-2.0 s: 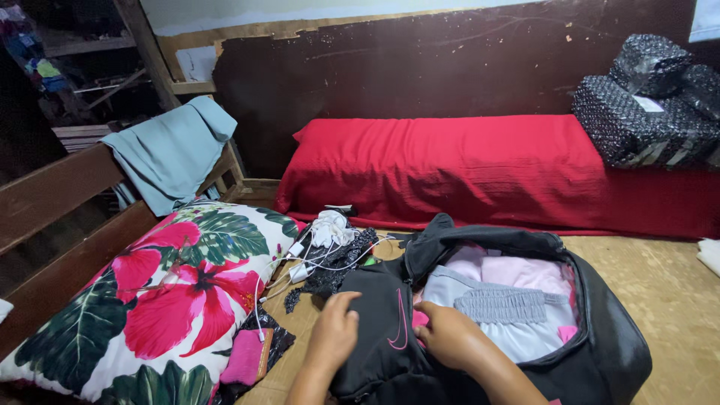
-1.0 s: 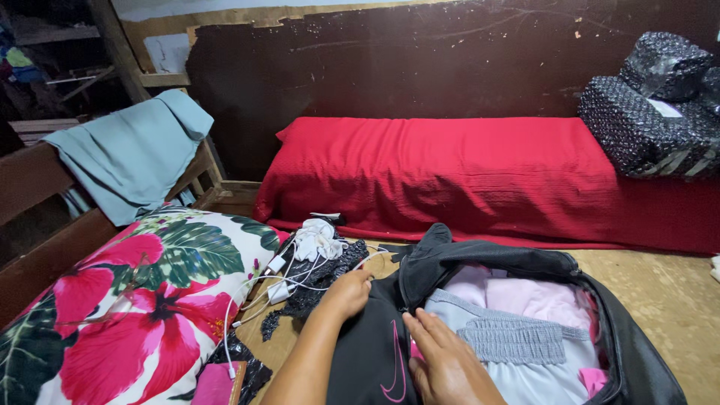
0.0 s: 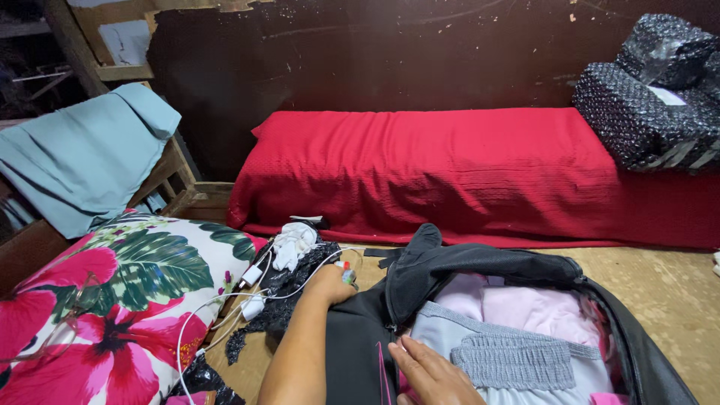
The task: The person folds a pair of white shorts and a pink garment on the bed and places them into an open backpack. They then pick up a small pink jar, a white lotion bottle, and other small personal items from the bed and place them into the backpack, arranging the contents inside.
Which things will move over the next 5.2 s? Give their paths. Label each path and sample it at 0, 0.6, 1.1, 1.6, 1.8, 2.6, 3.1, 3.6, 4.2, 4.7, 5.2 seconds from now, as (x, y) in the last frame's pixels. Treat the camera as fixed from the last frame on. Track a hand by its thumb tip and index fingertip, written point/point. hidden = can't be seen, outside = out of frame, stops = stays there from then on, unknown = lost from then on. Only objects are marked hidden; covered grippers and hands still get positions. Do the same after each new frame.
small bottle with red cap: (344, 266) (353, 269) (365, 274) outside outside outside outside outside outside outside hidden
green and silver bottle with strap: (349, 277) (347, 279) (346, 283) outside outside outside outside outside outside outside (435, 403)
left hand: (352, 291)/(343, 278) (347, 282)/(346, 274) (358, 289)/(361, 253) outside/(356, 382) outside/(358, 404) outside outside outside/(342, 401) outside outside outside
right hand: (405, 398)/(394, 345) (406, 385)/(397, 362) (403, 404)/(399, 351) outside/(383, 380) outside outside outside outside outside outside (426, 396)/(436, 367)

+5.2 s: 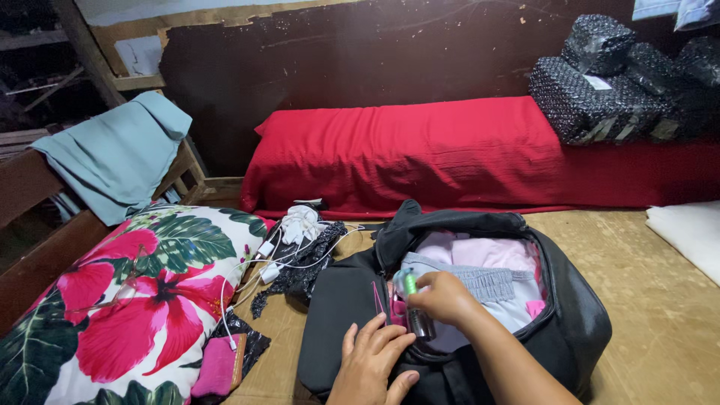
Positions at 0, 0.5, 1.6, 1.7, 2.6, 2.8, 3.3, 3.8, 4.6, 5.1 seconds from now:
small bottle with red cap: hidden hidden (410, 290) (412, 293) (402, 317) (400, 322) (387, 279) (377, 284) stops
green and silver bottle with strap: (415, 304) (398, 295) (398, 283) stops
pink pouch with brown edge: (221, 364) (221, 364) (221, 364) (221, 364) (221, 364) (221, 364) (221, 364) (221, 364) (221, 364) (198, 390)
left hand: (415, 379)/(409, 338) (415, 382)/(408, 340) (410, 378)/(404, 335) (410, 378)/(404, 335) (408, 315)/(392, 321) (381, 308)/(367, 316) (372, 310)/(362, 319) (369, 312)/(367, 311) (258, 310)/(237, 295) (239, 334)/(217, 319)
right hand: (409, 301)/(417, 287) (392, 293)/(408, 287) (409, 290)/(403, 282) (409, 303)/(401, 285) (409, 341)/(395, 328) (401, 335)/(399, 320) (388, 292)/(388, 272) (382, 290)/(380, 274) (375, 306)/(383, 264) (368, 332)/(373, 282)

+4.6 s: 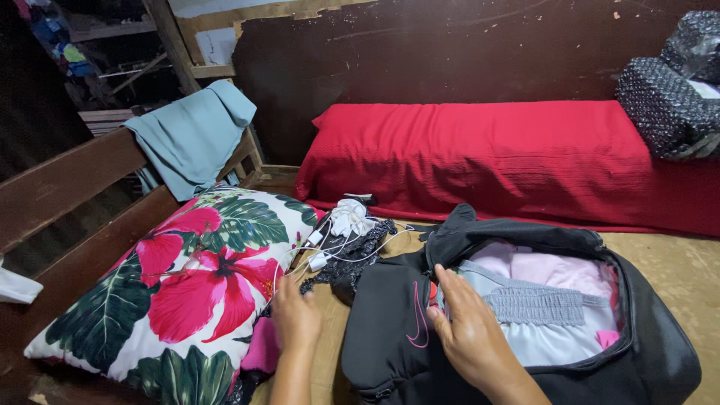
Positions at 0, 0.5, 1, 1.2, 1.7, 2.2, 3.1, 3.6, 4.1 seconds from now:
pink pouch with brown edge: (262, 344) (251, 359) (251, 352) (251, 350) (418, 307) (494, 312) (496, 268) (494, 253) (489, 251)
left hand: (309, 294)/(292, 277) (289, 314)/(271, 296) (281, 321)/(264, 326) (250, 319)/(241, 329) (398, 290)/(402, 273) (475, 338)/(479, 315) (475, 360)/(470, 336) (478, 367)/(471, 339) (478, 371)/(470, 343)
right hand: (431, 310)/(443, 268) (421, 335)/(431, 285) (423, 354)/(431, 299) (425, 355)/(435, 302) (427, 335)/(435, 295) (499, 292)/(487, 290) (500, 257)/(518, 241) (490, 267)/(482, 243) (463, 276)/(467, 250)

